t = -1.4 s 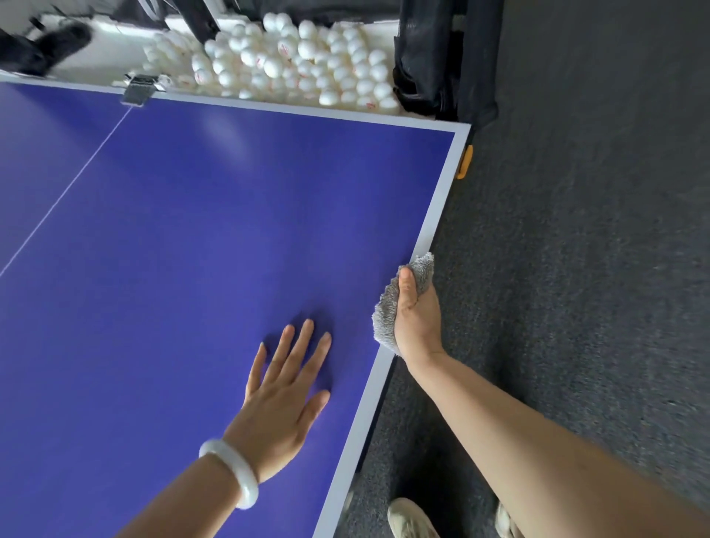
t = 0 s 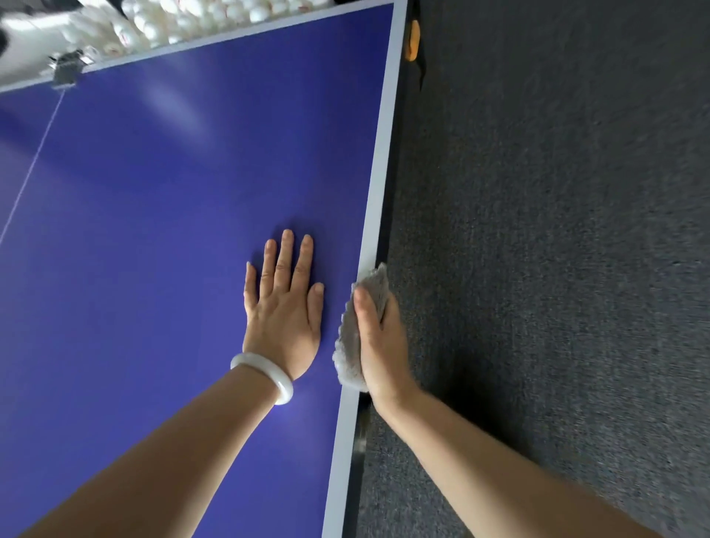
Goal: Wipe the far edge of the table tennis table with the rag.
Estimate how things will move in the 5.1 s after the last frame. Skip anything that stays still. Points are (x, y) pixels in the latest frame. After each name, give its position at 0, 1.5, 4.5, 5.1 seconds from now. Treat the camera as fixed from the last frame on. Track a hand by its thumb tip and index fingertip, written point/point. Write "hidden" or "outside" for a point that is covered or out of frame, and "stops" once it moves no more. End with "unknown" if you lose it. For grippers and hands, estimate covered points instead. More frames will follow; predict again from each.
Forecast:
gray rag: (357, 327) outside outside outside
left hand: (313, 283)/(304, 239) (303, 416)/(290, 366) outside outside
right hand: (353, 290)/(356, 288) (356, 515)/(364, 470) outside/(326, 528) outside

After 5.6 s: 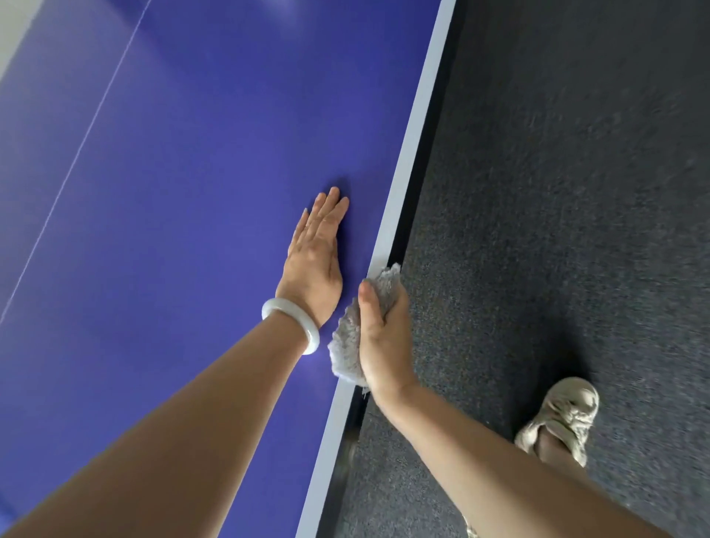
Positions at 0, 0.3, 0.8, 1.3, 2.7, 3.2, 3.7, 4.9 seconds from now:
gray rag: (358, 326) (363, 315) (338, 402) (327, 457) (370, 337) (357, 350) (328, 463) (403, 165)
left hand: (317, 245)/(337, 199) (339, 269)/(339, 226) (284, 399)/(289, 348) (284, 394)/(285, 348) (281, 400)/(286, 349) (282, 401)/(288, 348) (284, 401)/(289, 349) (381, 183)/(362, 136)
right hand: (358, 283)/(368, 284) (360, 279)/(371, 273) (342, 370)/(359, 350) (317, 428)/(365, 398) (359, 311)/(386, 300) (346, 319)/(356, 308) (315, 426)/(340, 410) (396, 121)/(424, 140)

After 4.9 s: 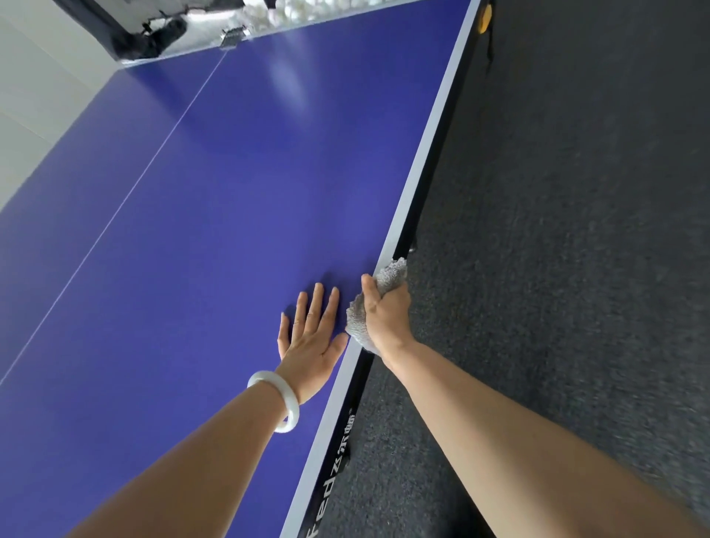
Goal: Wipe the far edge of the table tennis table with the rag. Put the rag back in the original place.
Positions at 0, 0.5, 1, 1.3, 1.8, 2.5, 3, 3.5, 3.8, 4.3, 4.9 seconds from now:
gray rag: (369, 303) (388, 251) (434, 143) (445, 113) (463, 55) (558, 56) outside outside outside outside outside
left hand: (344, 327)/(331, 287) (367, 270)/(355, 247) (414, 140)/(414, 112) (428, 111)/(428, 82) (437, 102)/(433, 75) (468, 97)/(448, 83) outside outside outside outside outside
right hand: (363, 272)/(392, 278) (383, 220)/(397, 239) (430, 105)/(445, 132) (438, 84)/(442, 104) (453, 29)/(468, 47) (537, 36)/(557, 48) outside outside outside outside outside

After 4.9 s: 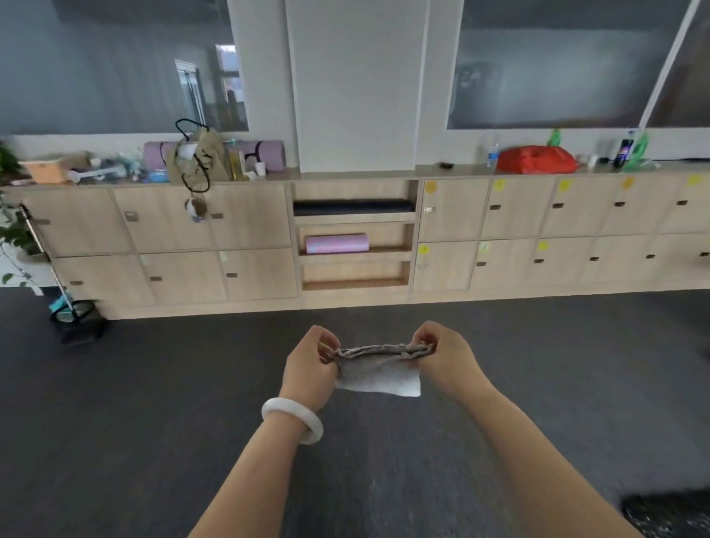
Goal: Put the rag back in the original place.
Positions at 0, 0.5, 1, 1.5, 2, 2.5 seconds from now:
gray rag: (379, 369) (365, 268) (324, 221) (322, 186) (322, 172) (314, 172)
left hand: (329, 367)/(338, 351) (369, 254)/(368, 251) (309, 207)/(316, 209) (312, 180)/(315, 181) (312, 165)/(314, 167) (308, 164)/(305, 164)
right hand: (416, 359)/(419, 356) (371, 258)/(371, 248) (329, 210)/(329, 211) (330, 176)/(328, 178) (327, 161)/(326, 163) (321, 163)/(323, 166)

